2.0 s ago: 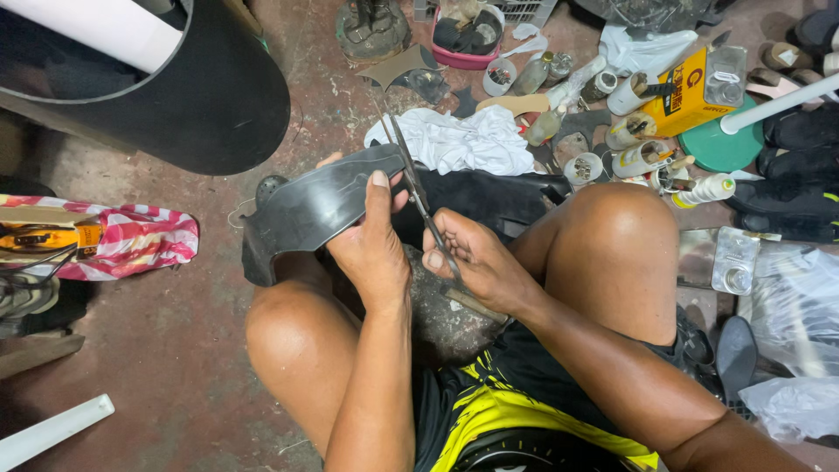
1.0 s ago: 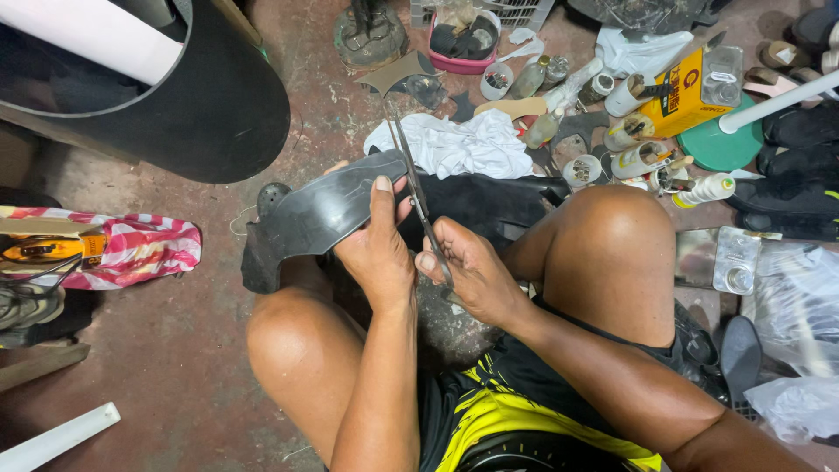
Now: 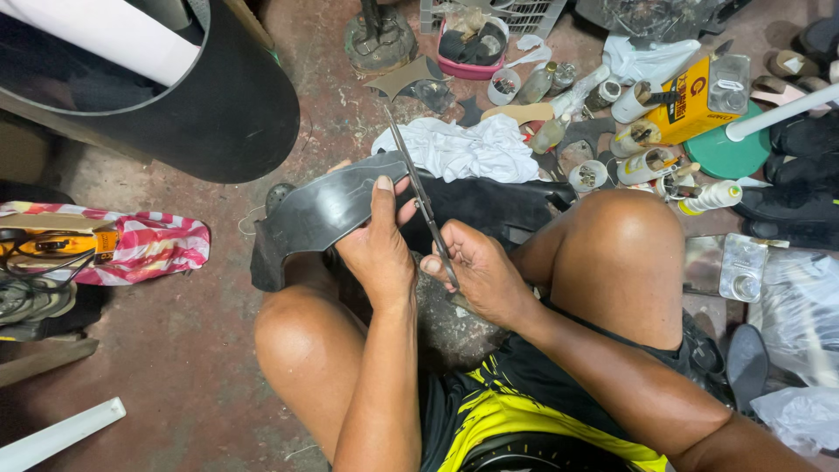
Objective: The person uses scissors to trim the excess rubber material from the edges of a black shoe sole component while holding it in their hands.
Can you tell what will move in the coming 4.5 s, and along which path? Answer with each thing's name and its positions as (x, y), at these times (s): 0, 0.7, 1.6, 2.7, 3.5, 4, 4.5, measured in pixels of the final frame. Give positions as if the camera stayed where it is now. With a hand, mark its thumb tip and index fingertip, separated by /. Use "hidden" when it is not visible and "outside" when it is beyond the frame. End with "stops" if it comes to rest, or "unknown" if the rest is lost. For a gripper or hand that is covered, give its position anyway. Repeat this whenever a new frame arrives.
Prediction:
black rubber sole piece: (324, 212) (327, 207) (324, 205) (323, 205) (314, 201) (314, 194) (332, 196)
large metal scissors: (423, 205) (429, 207) (431, 211) (429, 214) (416, 220) (419, 229) (422, 232)
left hand: (383, 179)/(353, 160) (403, 181)/(354, 157) (399, 187)/(353, 157) (397, 195)/(360, 159) (375, 198)/(370, 194) (378, 205)/(378, 200) (387, 208)/(379, 203)
right hand: (423, 261)/(442, 265) (429, 259)/(443, 256) (450, 259)/(441, 257) (449, 272)/(449, 271) (431, 287)/(444, 279) (440, 294)/(449, 288) (439, 281)/(438, 280)

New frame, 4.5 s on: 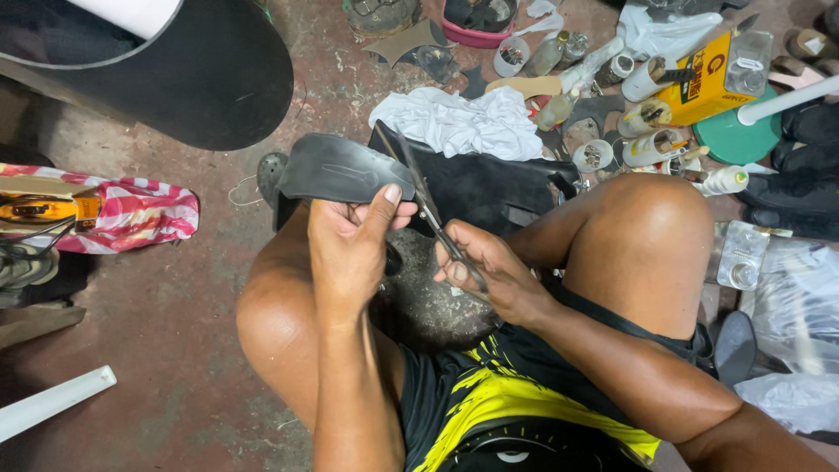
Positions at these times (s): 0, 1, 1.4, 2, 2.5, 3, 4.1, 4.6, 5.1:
black rubber sole piece: (334, 169) (291, 181) (275, 246) (294, 268) (284, 274) (288, 269) (293, 266) stops
large metal scissors: (429, 212) (400, 230) (384, 286) (395, 312) (396, 322) (401, 318) stops
left hand: (393, 185)/(384, 179) (356, 204)/(347, 194) (336, 262)/(334, 251) (359, 302)/(353, 288) (354, 307)/(347, 292) (360, 300)/(352, 291) (360, 296)/(357, 285) (367, 297)/(363, 289) (372, 299)/(366, 291)
right hand: (445, 265)/(443, 263) (429, 293)/(435, 293) (430, 330)/(402, 337) (427, 380)/(407, 353) (429, 378)/(430, 371) (429, 378)/(438, 364) (428, 376)/(445, 365) (431, 384)/(440, 367) (434, 375)/(449, 363)

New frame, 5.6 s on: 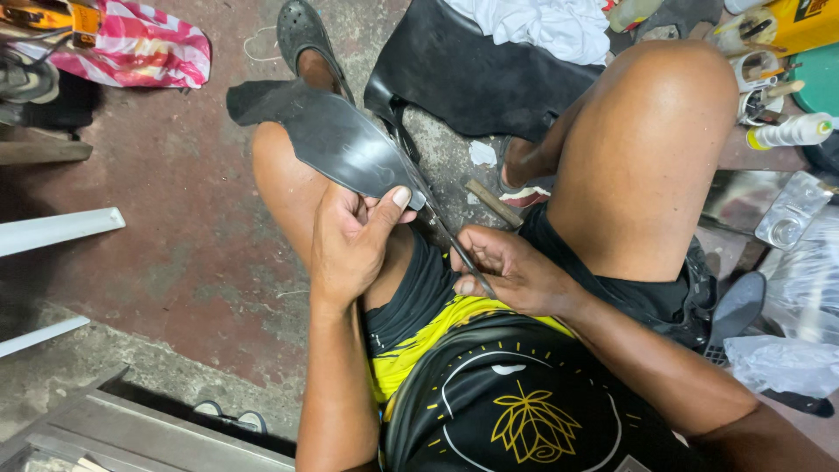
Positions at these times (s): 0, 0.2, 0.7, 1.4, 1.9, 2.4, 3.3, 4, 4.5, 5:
black rubber sole piece: (329, 136) (329, 139) (327, 138) (320, 139) (329, 138) (328, 137) (335, 133) (334, 133) (333, 146) (325, 161)
left hand: (402, 189)/(398, 173) (384, 179)/(391, 170) (396, 181)/(397, 188) (388, 181)/(386, 179) (392, 173)/(394, 174) (399, 176)/(402, 190) (408, 179)/(404, 189) (402, 174)/(402, 179) (365, 165)/(364, 149) (366, 175)/(372, 173)
right hand: (456, 290)/(460, 272) (459, 283)/(456, 269) (458, 276)/(465, 269) (455, 276)/(474, 271) (456, 276)/(463, 270) (456, 270)/(472, 269) (465, 264)/(460, 261) (451, 269)/(467, 270) (456, 271)/(467, 268) (459, 277)/(474, 271)

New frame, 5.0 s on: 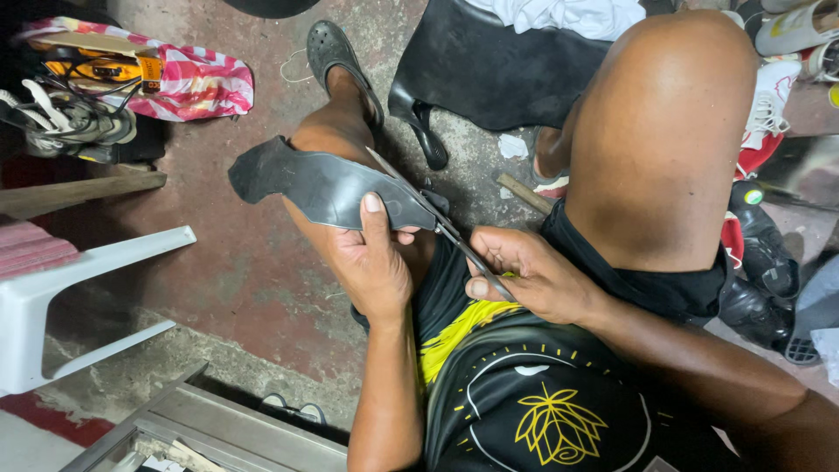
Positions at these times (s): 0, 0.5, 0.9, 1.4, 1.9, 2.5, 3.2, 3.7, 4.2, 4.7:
black rubber sole piece: (328, 187) (328, 181) (326, 181) (333, 175) (328, 176) (334, 171) (332, 171) (341, 168) stops
left hand: (368, 197)/(375, 193) (387, 199)/(387, 199) (381, 198)/(382, 196) (398, 201)/(397, 199) (390, 200)/(388, 198) (393, 202)/(395, 199) (389, 201)/(392, 198) (402, 206)/(406, 203) (397, 204)/(400, 200) (387, 201)/(365, 172)
right hand: (467, 290)/(486, 280) (470, 286)/(489, 279) (464, 290)/(486, 284) (468, 282)/(480, 278) (463, 286)/(482, 283) (463, 288)/(475, 283) (460, 293)/(480, 285) (464, 283)/(477, 279) (465, 293)/(480, 282) (469, 290)/(460, 273)

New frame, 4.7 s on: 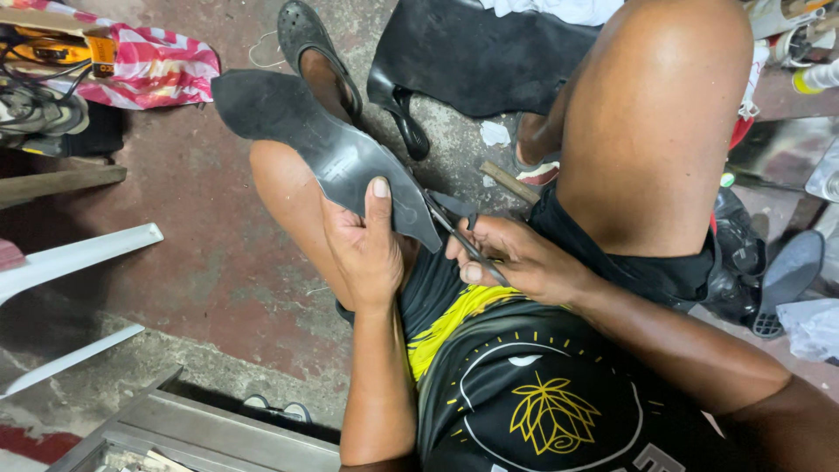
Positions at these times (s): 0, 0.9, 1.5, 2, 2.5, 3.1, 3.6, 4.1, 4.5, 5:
left hand: (379, 184)/(355, 155) (374, 187)/(352, 162) (373, 190)/(328, 154) (372, 188)/(358, 164) (383, 193)/(339, 153) (376, 189)/(326, 152) (389, 194)/(369, 166) (380, 193)/(355, 162) (347, 176)/(343, 154) (360, 177)/(344, 160)
right hand: (464, 274)/(454, 258) (483, 282)/(435, 260) (454, 277)/(462, 271) (453, 281)/(464, 272) (455, 279)/(464, 268) (456, 277)/(467, 274) (455, 271)/(466, 268) (457, 272)/(468, 269) (454, 278)/(465, 266) (459, 270)/(469, 268)

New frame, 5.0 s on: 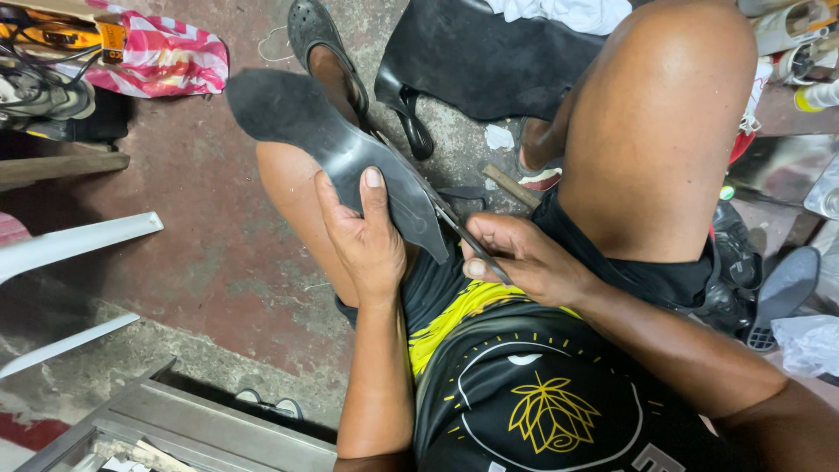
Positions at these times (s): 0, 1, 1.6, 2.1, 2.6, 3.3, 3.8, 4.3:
left hand: (371, 170)/(354, 153) (382, 179)/(365, 157) (381, 177)/(364, 157) (379, 181)/(361, 164) (391, 183)/(370, 159) (381, 182)/(363, 160) (375, 169)/(350, 135) (377, 171)/(353, 139)

